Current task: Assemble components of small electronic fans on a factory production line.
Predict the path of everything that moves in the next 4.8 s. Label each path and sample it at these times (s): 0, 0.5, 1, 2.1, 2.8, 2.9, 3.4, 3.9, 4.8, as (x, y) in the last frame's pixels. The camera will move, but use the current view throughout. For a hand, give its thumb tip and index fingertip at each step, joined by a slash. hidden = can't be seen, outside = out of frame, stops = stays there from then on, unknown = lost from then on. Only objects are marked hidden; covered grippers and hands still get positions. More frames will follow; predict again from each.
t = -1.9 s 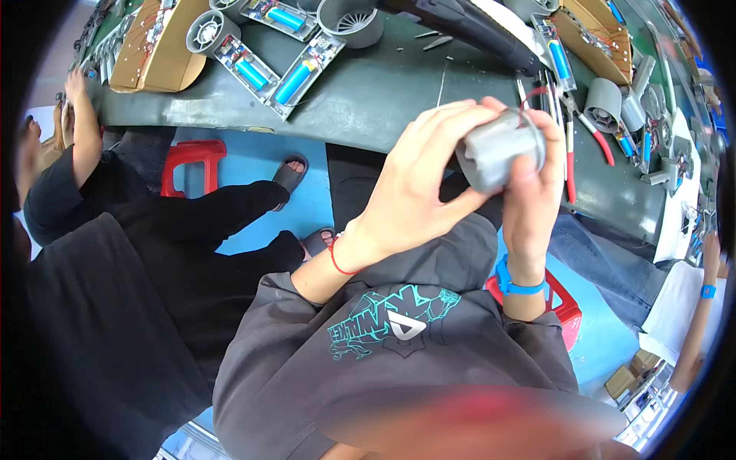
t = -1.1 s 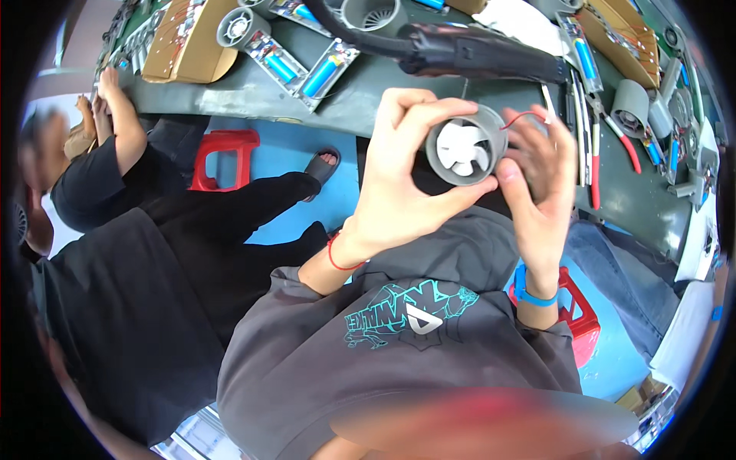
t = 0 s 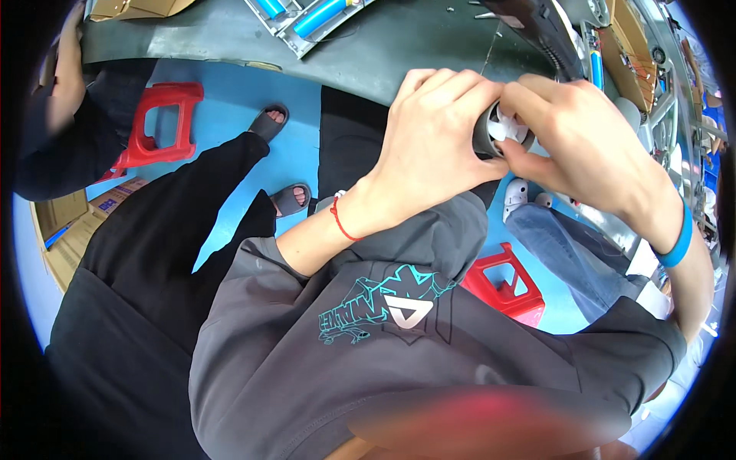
gray cylindrical motor housing: (497, 130) (504, 130) (497, 132) (505, 111) (440, 58) (432, 56) (448, 121) (500, 123) (523, 125)
white fan blade: (507, 125) (555, 120) (503, 130) (521, 109) (542, 75) stops
small motor with red wires: hidden hidden hidden hidden (491, 78) (488, 72) (516, 97) (578, 139) (538, 127)
left hand: (492, 153)/(495, 101) (497, 152)/(503, 98) (489, 153)/(508, 97) (492, 128)/(530, 80) (451, 66)/(433, 10) (429, 46)/(421, 10) (441, 115)/(433, 67) (497, 184)/(520, 90) (513, 141)/(522, 87)
right hand: (517, 146)/(520, 116) (556, 145)/(558, 106) (520, 150)/(516, 120) (526, 130)/(544, 94) (525, 123)/(539, 91) (497, 111)/(514, 76) (520, 106)/(526, 98) (599, 154)/(592, 140) (537, 141)/(551, 143)

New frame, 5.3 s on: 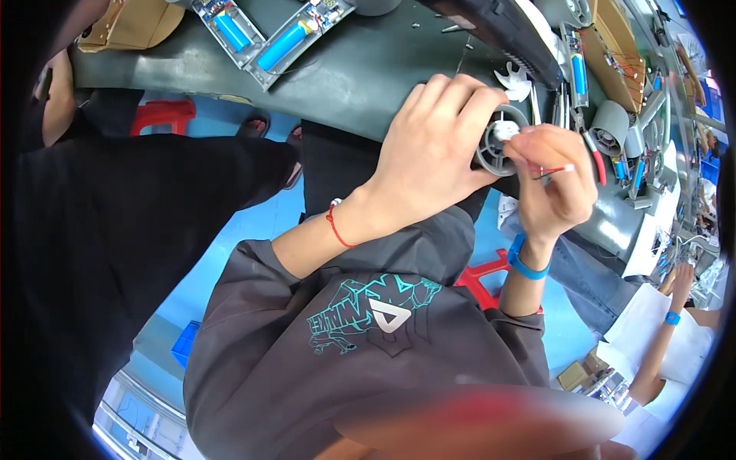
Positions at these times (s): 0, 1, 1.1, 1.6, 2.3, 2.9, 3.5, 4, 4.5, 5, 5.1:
gray cylindrical motor housing: (501, 140) (491, 130) (489, 126) (489, 130) (490, 117) (494, 116) (498, 126) (485, 120) (475, 133) (452, 108) (455, 99)
small motor with red wires: (505, 131) (489, 124) (488, 119) (489, 126) (488, 113) (491, 109) (495, 119) (484, 119) (488, 131) (479, 121) (477, 118)
left hand: (492, 161)/(502, 102) (471, 154)/(499, 98) (472, 150)/(498, 95) (472, 151)/(496, 94) (480, 144)/(492, 78) (478, 145)/(493, 79) (480, 153)/(494, 86) (448, 148)/(436, 127) (399, 143)/(387, 144) (388, 119)/(381, 110) (377, 106)/(371, 88)
right hand: (513, 152)/(517, 140) (496, 180)/(498, 158) (493, 174)/(487, 156) (520, 154)/(514, 136) (528, 149)/(494, 115) (519, 154)/(487, 115) (512, 152)/(496, 129) (481, 167)/(481, 88) (467, 150)/(466, 109) (426, 123)/(427, 100) (426, 107)/(428, 89)

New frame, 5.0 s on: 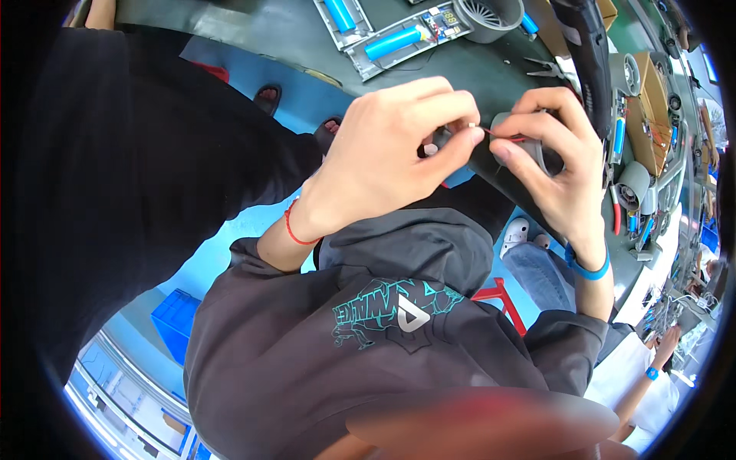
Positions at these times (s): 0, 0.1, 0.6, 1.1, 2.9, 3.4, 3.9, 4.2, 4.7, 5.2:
gray cylindrical motor housing: (520, 144) (524, 136) (567, 187) (567, 187) (567, 187) (567, 187) (567, 187) (559, 173) stops
small motor with red wires: (541, 161) (540, 158) (537, 148) (537, 148) (537, 148) (537, 148) (537, 148) (557, 170) stops
black electric screwdriver: (589, 58) (589, 58) (589, 58) (631, 94) (673, 231) (663, 241) (655, 234) (649, 215) (630, 211) (637, 214)
left hand: (466, 140)/(462, 130) (460, 125)/(460, 107) (482, 163)/(502, 71) (538, 197)/(574, 151) (575, 184)/(580, 172) (571, 189)/(574, 175) (552, 232)/(588, 127) (543, 203)/(574, 143) (543, 197)/(577, 150) (545, 196)/(571, 154)
right hand: (496, 151)/(505, 132) (500, 137)/(506, 122) (524, 180)/(544, 123) (600, 81)/(619, 54) unknown

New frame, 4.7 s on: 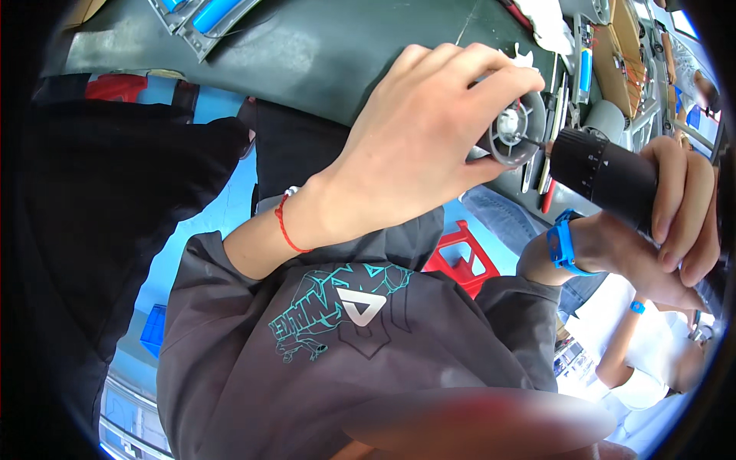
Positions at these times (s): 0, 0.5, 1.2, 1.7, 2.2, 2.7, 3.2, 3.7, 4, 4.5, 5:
gray cylindrical motor housing: (513, 127) (513, 130) (512, 141) (507, 145) (511, 124) (493, 113) stops
small motor with red wires: (511, 121) (511, 128) (513, 136) (513, 132) (513, 128) (511, 116) (511, 116) hidden hidden hidden hidden
black electric screwdriver: (621, 184) (631, 187) (629, 197) (606, 193) (654, 170) outside (633, 9) (674, 170) (666, 198) (661, 209) (654, 207)
left hand: (492, 153)/(536, 91) (494, 152)/(528, 97) (497, 158)/(530, 107) (491, 157)/(524, 108) (497, 161)/(534, 95) (448, 155)/(460, 67) (459, 110)/(452, 21) (500, 123)/(517, 106) (497, 134)/(515, 119) (498, 139)/(516, 120) (500, 148)/(519, 125)
right hand: (681, 293)/(693, 283) (652, 272)/(670, 290) (643, 312)/(685, 305) unknown

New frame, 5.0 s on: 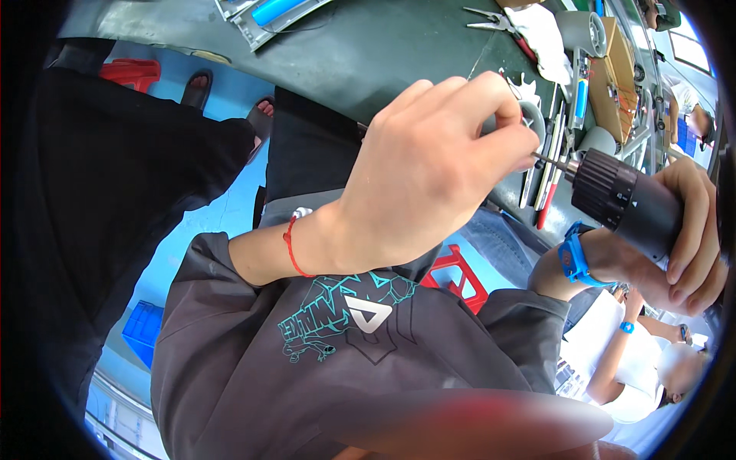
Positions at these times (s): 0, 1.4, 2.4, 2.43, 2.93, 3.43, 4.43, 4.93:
gray cylindrical motor housing: (529, 127) (519, 140) (514, 138) (512, 137) (514, 150) (526, 154) (502, 151) (513, 123)
black electric screwdriver: (638, 207) (602, 187) (640, 178) (639, 166) (631, 198) (632, 230) hidden hidden
left hand: (505, 162)/(523, 142) (502, 166)/(528, 108) (496, 168)/(527, 103) (495, 169)/(526, 102) (496, 171)/(520, 110) (508, 164)/(531, 135) (505, 155)/(513, 142) (486, 110)/(501, 65)

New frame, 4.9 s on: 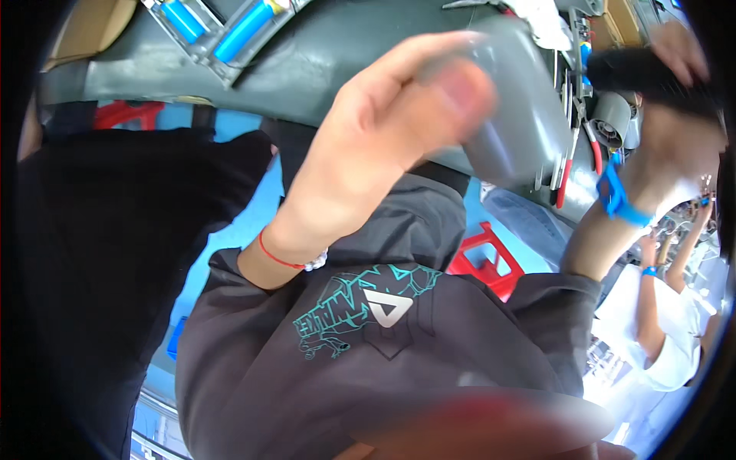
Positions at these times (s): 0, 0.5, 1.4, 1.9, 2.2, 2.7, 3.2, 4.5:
gray cylindrical motor housing: (509, 106) (474, 92) (547, 120) (510, 128) (507, 137) (510, 148) (517, 153) (558, 100)
small motor with red wires: hidden hidden (562, 122) (520, 128) hidden hidden hidden hidden
gray fan body with grille and blue battery: (253, 25) (253, 25) (410, 56) (411, 63) (416, 69) (462, 84) (470, 101) (469, 111)
left hand: (473, 100)/(490, 42) (452, 93)/(450, 35) (394, 81)/(406, 26) (409, 89)/(401, 30) (414, 99)/(400, 22) (442, 120)/(431, 29) (443, 137)/(449, 63) (440, 117)/(418, 61)

